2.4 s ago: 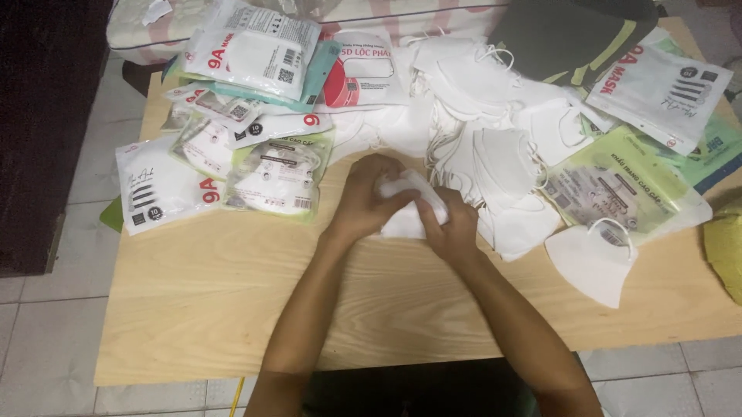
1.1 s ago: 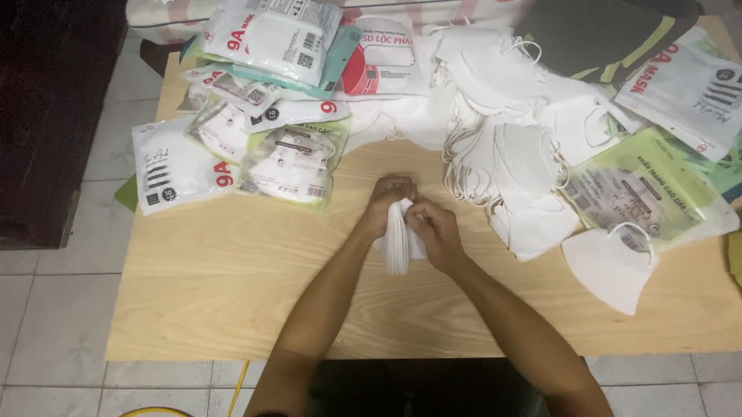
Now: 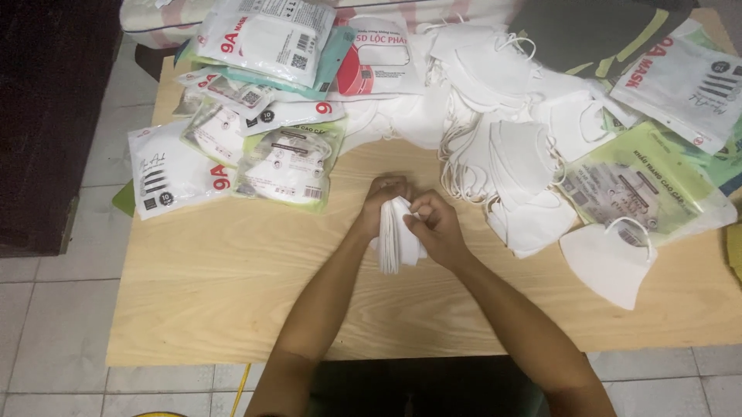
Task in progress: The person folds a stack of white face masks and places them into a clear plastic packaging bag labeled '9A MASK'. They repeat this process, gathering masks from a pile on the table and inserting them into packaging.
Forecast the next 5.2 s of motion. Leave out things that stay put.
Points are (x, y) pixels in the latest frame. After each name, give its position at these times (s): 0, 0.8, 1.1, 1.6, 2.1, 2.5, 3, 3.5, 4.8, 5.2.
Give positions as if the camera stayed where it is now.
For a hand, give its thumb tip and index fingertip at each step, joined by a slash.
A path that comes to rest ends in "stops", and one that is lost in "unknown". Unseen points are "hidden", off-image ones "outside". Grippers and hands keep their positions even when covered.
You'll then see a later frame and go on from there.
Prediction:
right hand: (407, 215)/(410, 213) (406, 216)/(409, 225) (414, 215)/(415, 217) (400, 219)/(404, 226) (409, 219)/(416, 219) (407, 217)/(401, 224) (401, 218)/(405, 226) (411, 220)/(403, 218) (407, 222)/(393, 218) (388, 232)/(396, 227)

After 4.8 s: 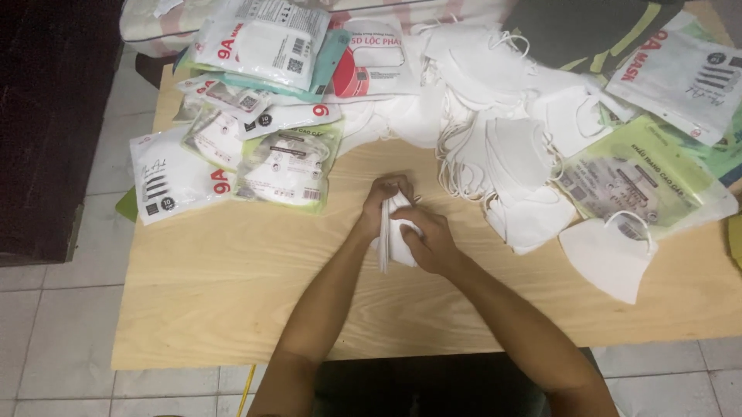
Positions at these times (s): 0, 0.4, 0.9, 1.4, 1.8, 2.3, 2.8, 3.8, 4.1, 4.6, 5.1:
right hand: (406, 221)/(392, 217) (388, 232)/(395, 226) (387, 229)/(397, 227) (392, 224)/(397, 226) (391, 234)/(404, 233) (407, 227)/(404, 222) (386, 226)/(397, 226) (409, 222)/(394, 222) (394, 223)/(398, 229) (393, 222)/(405, 228) (407, 224)/(411, 222)

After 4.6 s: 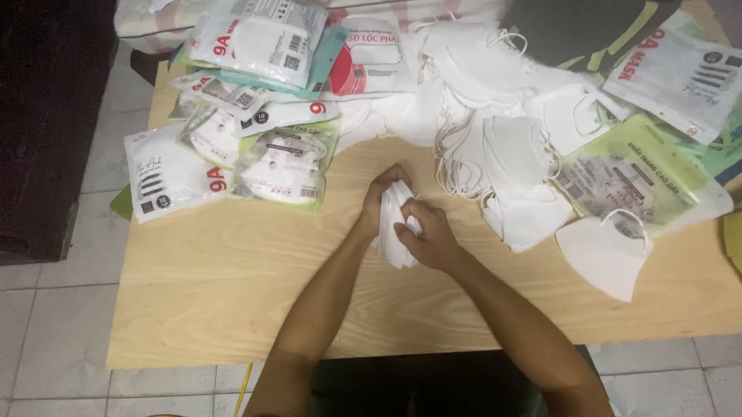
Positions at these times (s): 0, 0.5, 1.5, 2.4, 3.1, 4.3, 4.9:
stack of white face masks: (397, 225) (396, 224) (403, 227) (403, 286) (364, 287) (281, 341) (293, 341)
light green clear packaging bag: (631, 175) (631, 175) (631, 175) (631, 175) (649, 180) (422, 158) (344, 226)
left hand: (392, 178)/(405, 190) (394, 178)/(407, 190) (402, 170)/(407, 180) (387, 282)/(394, 245) (349, 282)/(351, 249) (256, 344)/(253, 327) (267, 336)/(267, 321)
right hand: (393, 221)/(406, 227) (407, 222)/(412, 221) (394, 226)/(404, 221) (416, 268)/(421, 256) (591, 185)/(587, 185) (416, 228)/(411, 216) (379, 240)/(385, 228)

